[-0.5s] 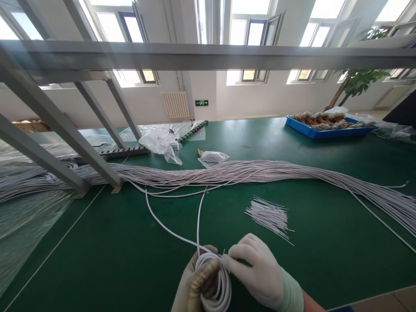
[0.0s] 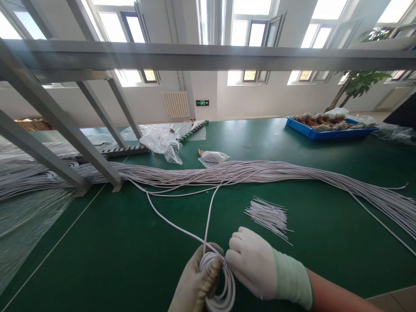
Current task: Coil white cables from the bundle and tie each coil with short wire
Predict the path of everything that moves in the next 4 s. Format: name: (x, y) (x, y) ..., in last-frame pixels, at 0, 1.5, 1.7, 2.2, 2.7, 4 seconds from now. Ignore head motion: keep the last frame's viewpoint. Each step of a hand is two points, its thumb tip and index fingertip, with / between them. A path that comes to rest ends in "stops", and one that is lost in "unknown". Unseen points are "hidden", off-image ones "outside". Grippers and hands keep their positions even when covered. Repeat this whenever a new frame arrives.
coiled white cable: (218, 280) (214, 277) (217, 280) outside outside outside
short white twist tie: (224, 260) (222, 257) (224, 259) (239, 286) (236, 311) outside
left hand: (221, 251)/(221, 255) (217, 250)/(215, 252) (224, 254)/(220, 255) (232, 279)/(226, 268) outside/(231, 310) outside
right hand: (230, 266)/(234, 270) (226, 266)/(220, 260) (223, 260)/(231, 268) (243, 289)/(233, 279) (239, 305)/outside outside

